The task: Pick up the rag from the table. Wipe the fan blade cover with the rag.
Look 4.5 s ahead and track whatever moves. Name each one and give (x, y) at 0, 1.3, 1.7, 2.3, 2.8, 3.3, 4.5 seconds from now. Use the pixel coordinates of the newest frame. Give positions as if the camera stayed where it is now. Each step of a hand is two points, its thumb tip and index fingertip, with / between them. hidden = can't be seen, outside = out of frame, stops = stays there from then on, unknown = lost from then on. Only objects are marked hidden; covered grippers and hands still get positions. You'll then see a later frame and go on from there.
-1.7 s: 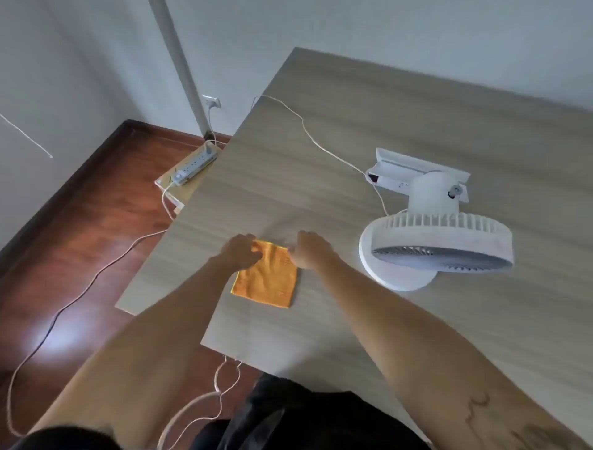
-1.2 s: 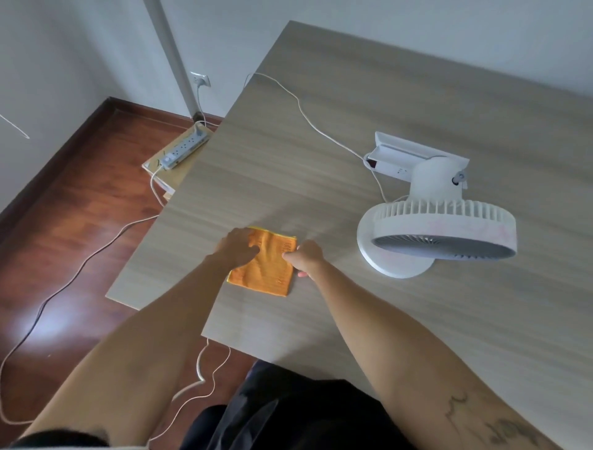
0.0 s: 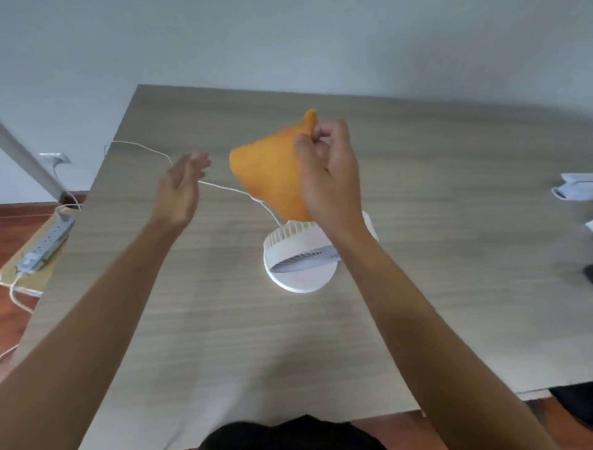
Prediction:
orange rag: (275, 170) (370, 223) (355, 225) (349, 222) (345, 219) (346, 223) (353, 267)
white desk fan: (306, 249) (315, 230) (311, 234) (311, 236) (311, 235) (312, 234) (326, 231)
left hand: (196, 154)/(211, 156) (326, 213)/(332, 212) (326, 215)/(329, 214) (324, 221)/(330, 216) (325, 221)/(331, 215) (326, 222)/(331, 217) (327, 216)/(333, 214)
right hand: (303, 138)/(309, 142) (363, 231)/(364, 213) (339, 244)/(347, 227) (347, 243)/(344, 227) (356, 236)/(357, 213) (360, 239)/(359, 223) (369, 252)/(359, 244)

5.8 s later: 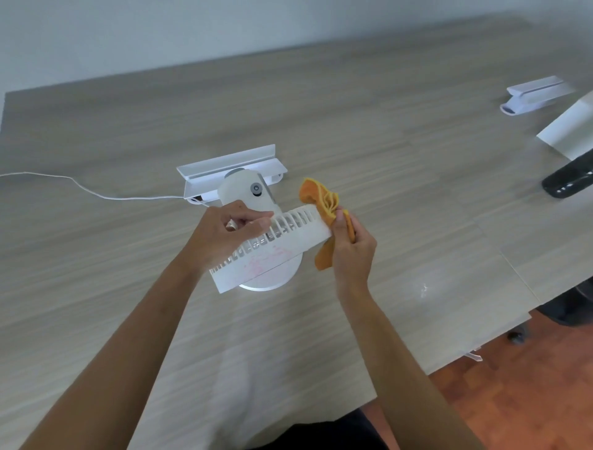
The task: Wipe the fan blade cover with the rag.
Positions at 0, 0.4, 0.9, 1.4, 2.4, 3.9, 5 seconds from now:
orange rag: (326, 212) (326, 205) (280, 218) (268, 231) (297, 237) (214, 268) (233, 244)
white desk fan: (267, 241) (264, 240) (253, 247) (243, 259) (249, 210) (252, 228) (256, 221)
left hand: (272, 222)/(274, 213) (263, 215)/(269, 215) (272, 223)/(267, 224) (266, 230)/(252, 178) (289, 255)/(292, 231) (206, 277)/(198, 256) (232, 258)/(217, 233)
right hand: (340, 214)/(328, 212) (332, 210)/(329, 198) (293, 248)/(288, 225) (302, 255)/(275, 229) (314, 237)/(303, 200) (277, 242)/(276, 195) (278, 244)/(273, 196)

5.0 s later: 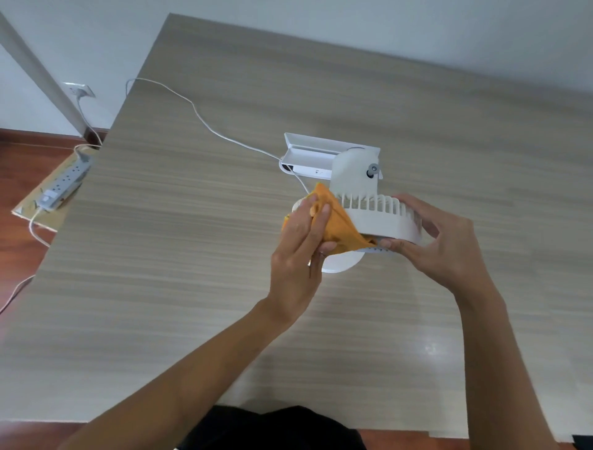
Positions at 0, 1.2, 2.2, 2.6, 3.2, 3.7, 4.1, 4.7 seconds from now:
orange rag: (335, 225) (295, 253) (357, 226) (375, 223) (323, 227) (351, 229) (388, 223) (387, 226)
white desk fan: (359, 213) (349, 215) (375, 215) (352, 214) (353, 201) (339, 199) (342, 213) (348, 214)
left hand: (330, 237)/(325, 208) (284, 216)/(312, 227) (353, 225)/(343, 193) (374, 220)/(369, 183) (275, 187)/(290, 164) (285, 197)/(319, 201) (350, 244)/(342, 202) (355, 243)/(354, 194)
right hand: (379, 244)/(390, 197) (375, 243)/(388, 200) (377, 243)/(387, 204) (384, 245)/(390, 196) (327, 242)/(334, 203) (373, 230)/(377, 222) (420, 224)/(416, 210) (405, 213)/(405, 192)

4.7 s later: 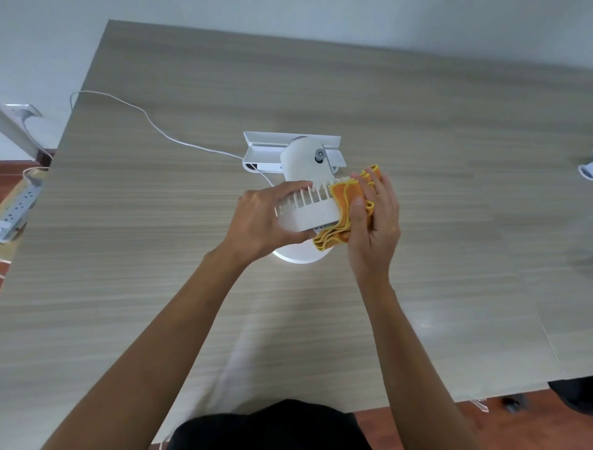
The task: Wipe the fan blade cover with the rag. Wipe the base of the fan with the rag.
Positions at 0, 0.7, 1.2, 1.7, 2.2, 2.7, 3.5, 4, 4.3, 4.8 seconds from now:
orange rag: (345, 212) (341, 242) (356, 216) (352, 238) (347, 246) (347, 283) (342, 284) (353, 254) (337, 232) (319, 222)
white desk fan: (309, 204) (318, 204) (311, 199) (315, 202) (315, 201) (314, 203) (314, 203) (320, 202) (321, 201) (321, 193)
left hand: (316, 232)/(309, 184) (307, 227)/(308, 185) (302, 222)/(303, 180) (301, 226)/(305, 184) (305, 230)/(306, 178) (295, 266)/(232, 214) (300, 273)/(262, 229) (303, 270)/(279, 226) (302, 269)/(282, 224) (299, 260)/(273, 221)
right hand: (360, 196)/(357, 176) (368, 218)/(356, 211) (383, 195)/(380, 180) (379, 210)/(366, 209) (368, 226)/(363, 226) (368, 266)/(362, 267) (356, 260)/(354, 269) (350, 238)/(354, 233) (340, 214)/(343, 214) (324, 218)/(321, 210)

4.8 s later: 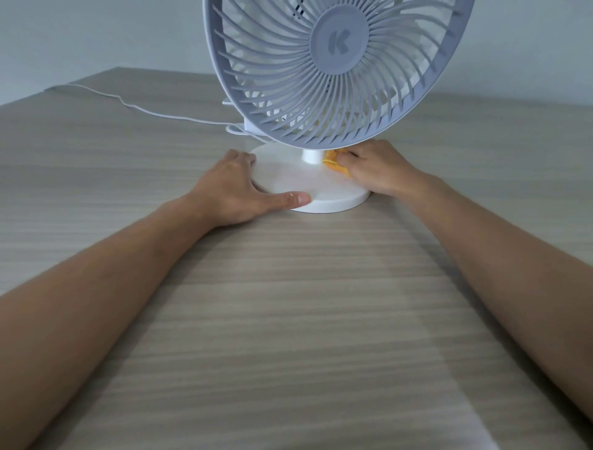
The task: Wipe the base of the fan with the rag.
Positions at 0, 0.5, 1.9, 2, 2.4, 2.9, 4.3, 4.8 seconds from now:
orange rag: (336, 161) (337, 177) (319, 182) (333, 186) (348, 189) (299, 169) (340, 184) (306, 174)
left hand: (307, 198)/(261, 158) (308, 198)/(260, 155) (309, 195)/(257, 145) (314, 183)/(270, 144) (357, 196)/(344, 173) (291, 169)/(293, 153) (339, 194)/(347, 162) (284, 204)/(247, 142)
right hand: (343, 152)/(336, 153) (349, 171)/(335, 175) (334, 153)/(318, 162) (366, 147)/(346, 144) (361, 162)/(361, 183) (358, 160)/(361, 181) (354, 199)/(353, 171) (307, 179)/(301, 157)

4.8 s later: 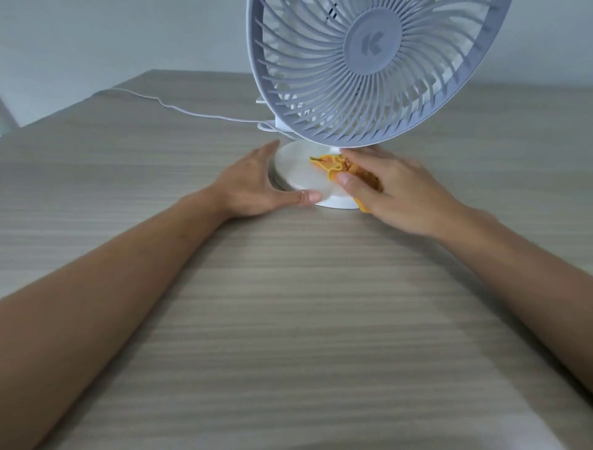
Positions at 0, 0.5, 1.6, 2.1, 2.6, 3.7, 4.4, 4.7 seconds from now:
orange rag: (341, 169) (329, 168) (343, 194) (326, 192) (368, 159) (319, 177) (369, 178) (337, 162)
left hand: (321, 198)/(283, 139) (318, 200)/(286, 149) (305, 136)/(303, 150) (295, 159)/(304, 160) (318, 186)/(288, 148) (317, 196)/(286, 151) (378, 207)/(380, 173) (348, 176)/(340, 156)
right hand: (343, 173)/(336, 153) (342, 173)/(320, 152) (384, 197)/(349, 205) (355, 189)/(317, 185) (390, 156)/(382, 166) (339, 170)/(311, 165) (390, 176)/(378, 169) (385, 184)/(379, 176)

